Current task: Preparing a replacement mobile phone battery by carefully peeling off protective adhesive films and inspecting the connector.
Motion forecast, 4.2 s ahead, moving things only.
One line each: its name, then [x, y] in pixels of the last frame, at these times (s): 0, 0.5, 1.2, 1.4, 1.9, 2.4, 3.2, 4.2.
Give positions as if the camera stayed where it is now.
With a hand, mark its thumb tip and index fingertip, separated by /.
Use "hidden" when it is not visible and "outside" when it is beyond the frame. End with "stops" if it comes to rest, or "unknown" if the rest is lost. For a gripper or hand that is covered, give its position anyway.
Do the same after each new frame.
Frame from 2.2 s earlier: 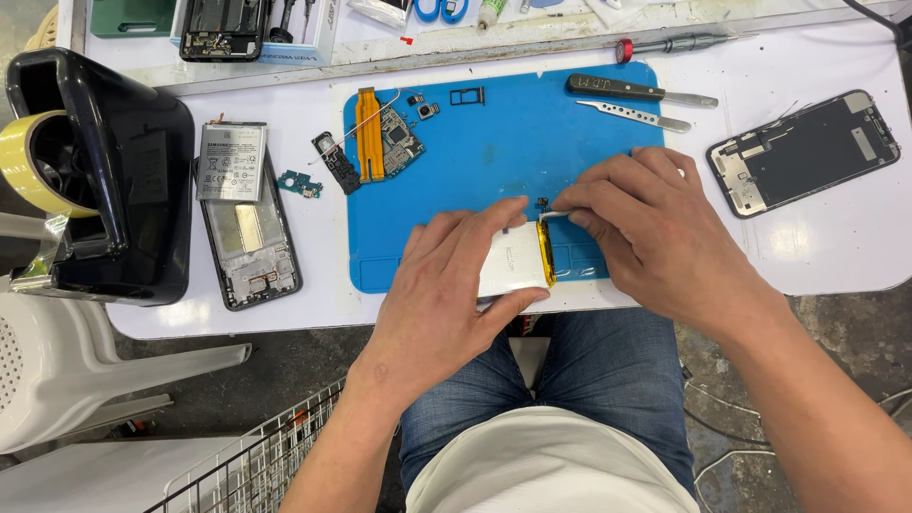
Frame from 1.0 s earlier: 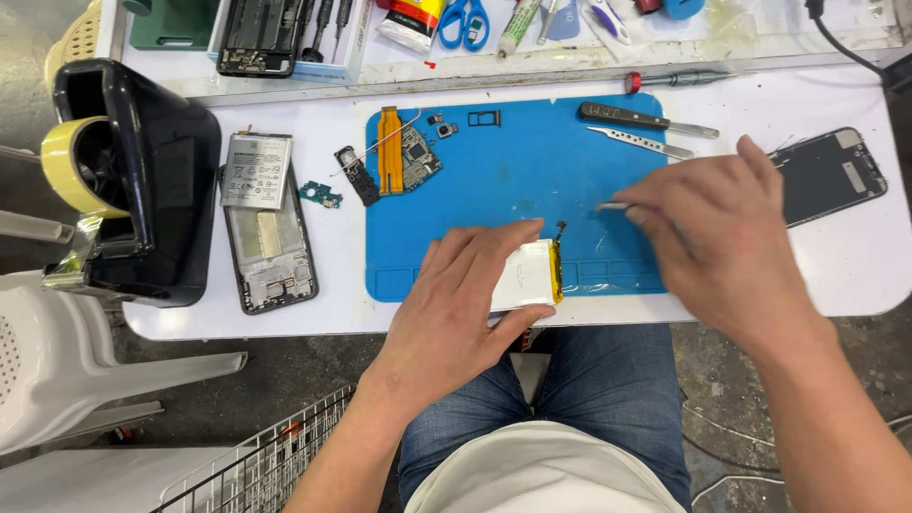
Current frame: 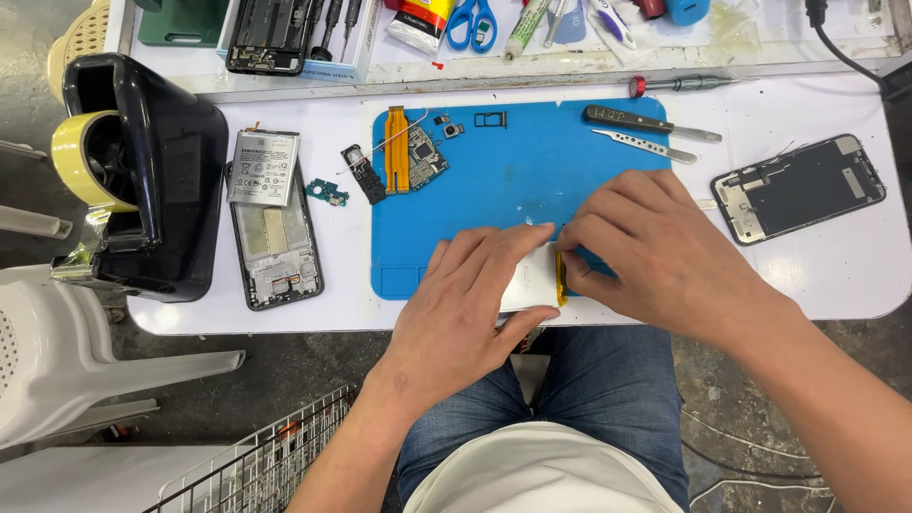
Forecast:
pointed metal tweezers: [617, 216] [624, 221] [591, 238] [591, 237] [610, 226] [595, 240] stops
right hand: [562, 251]/[577, 248] [627, 223]/[625, 213] [591, 238]/[585, 237] [591, 240]/[583, 233] [595, 234]/[583, 225] [591, 242]/[580, 233] [597, 238]/[581, 230] [592, 243]/[574, 240]

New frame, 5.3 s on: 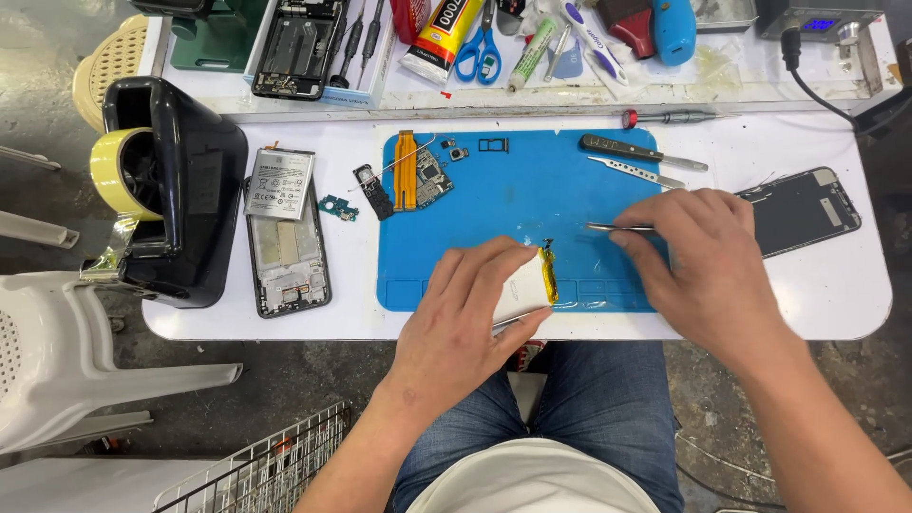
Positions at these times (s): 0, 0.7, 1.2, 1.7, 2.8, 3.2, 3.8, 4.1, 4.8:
white phone battery with yellow tape: [520, 289] [528, 286] [531, 284] [522, 282] [568, 266] [578, 274] [594, 272] [585, 269] [562, 272]
pointed metal tweezers: [630, 228] [679, 224] [728, 220] stops
left hand: [549, 311]/[530, 254] [546, 302]/[534, 262] [549, 306]/[535, 265] [548, 303]/[521, 258] [532, 247]/[531, 242] [542, 255]/[536, 250] [548, 261]/[551, 261] [543, 253]/[546, 257] [559, 259]/[550, 223]
right hand: [621, 237]/[624, 230] [550, 260]/[564, 268] [558, 268]/[572, 280] [584, 251]/[587, 265] [582, 260]/[568, 248] [586, 261]/[572, 250] [569, 274]/[569, 229] [563, 276]/[566, 234] [586, 254]/[582, 249]

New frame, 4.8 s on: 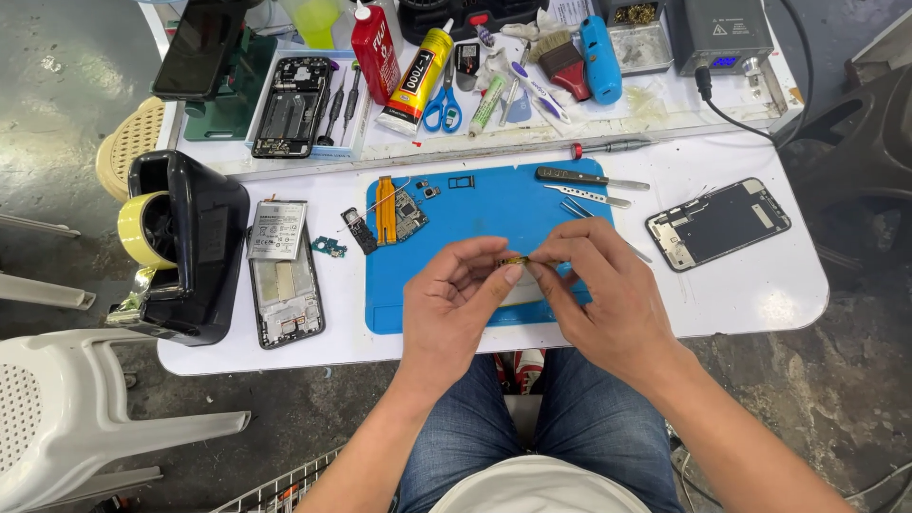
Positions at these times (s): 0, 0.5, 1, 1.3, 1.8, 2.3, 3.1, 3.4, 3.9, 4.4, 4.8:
white phone battery with yellow tape: [520, 282] [540, 287] [530, 276] [528, 276] [520, 275] [532, 280] [524, 277] [524, 277] [529, 281] [537, 283] [525, 279]
left hand: [516, 271]/[506, 241] [522, 260]/[533, 244] [532, 264]/[545, 241] [535, 267]/[548, 243] [537, 266]/[539, 245] [532, 271]/[546, 255] [533, 270]/[538, 252] [532, 269]/[537, 253] [534, 273]/[541, 261] [545, 277]/[560, 258] [540, 276]/[543, 252]
right hand: [539, 265]/[533, 260] [561, 261]/[553, 264] [569, 253]/[560, 255] [566, 259]/[559, 254] [557, 266]/[551, 254] [568, 271]/[560, 266] [558, 274]/[554, 257] [561, 269]/[556, 263] [562, 271]/[558, 268] [585, 270]/[569, 267] [574, 293]/[575, 258]

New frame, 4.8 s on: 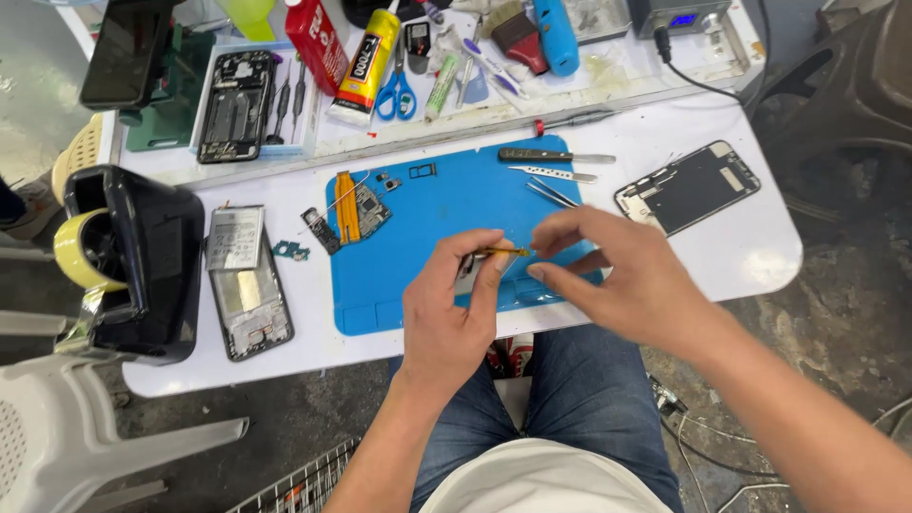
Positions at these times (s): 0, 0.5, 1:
left hand: [499, 262]/[501, 236] [479, 250]/[486, 229] [494, 254]/[497, 218]
right hand: [539, 275]/[537, 239] [523, 255]/[511, 244] [528, 264]/[509, 233]

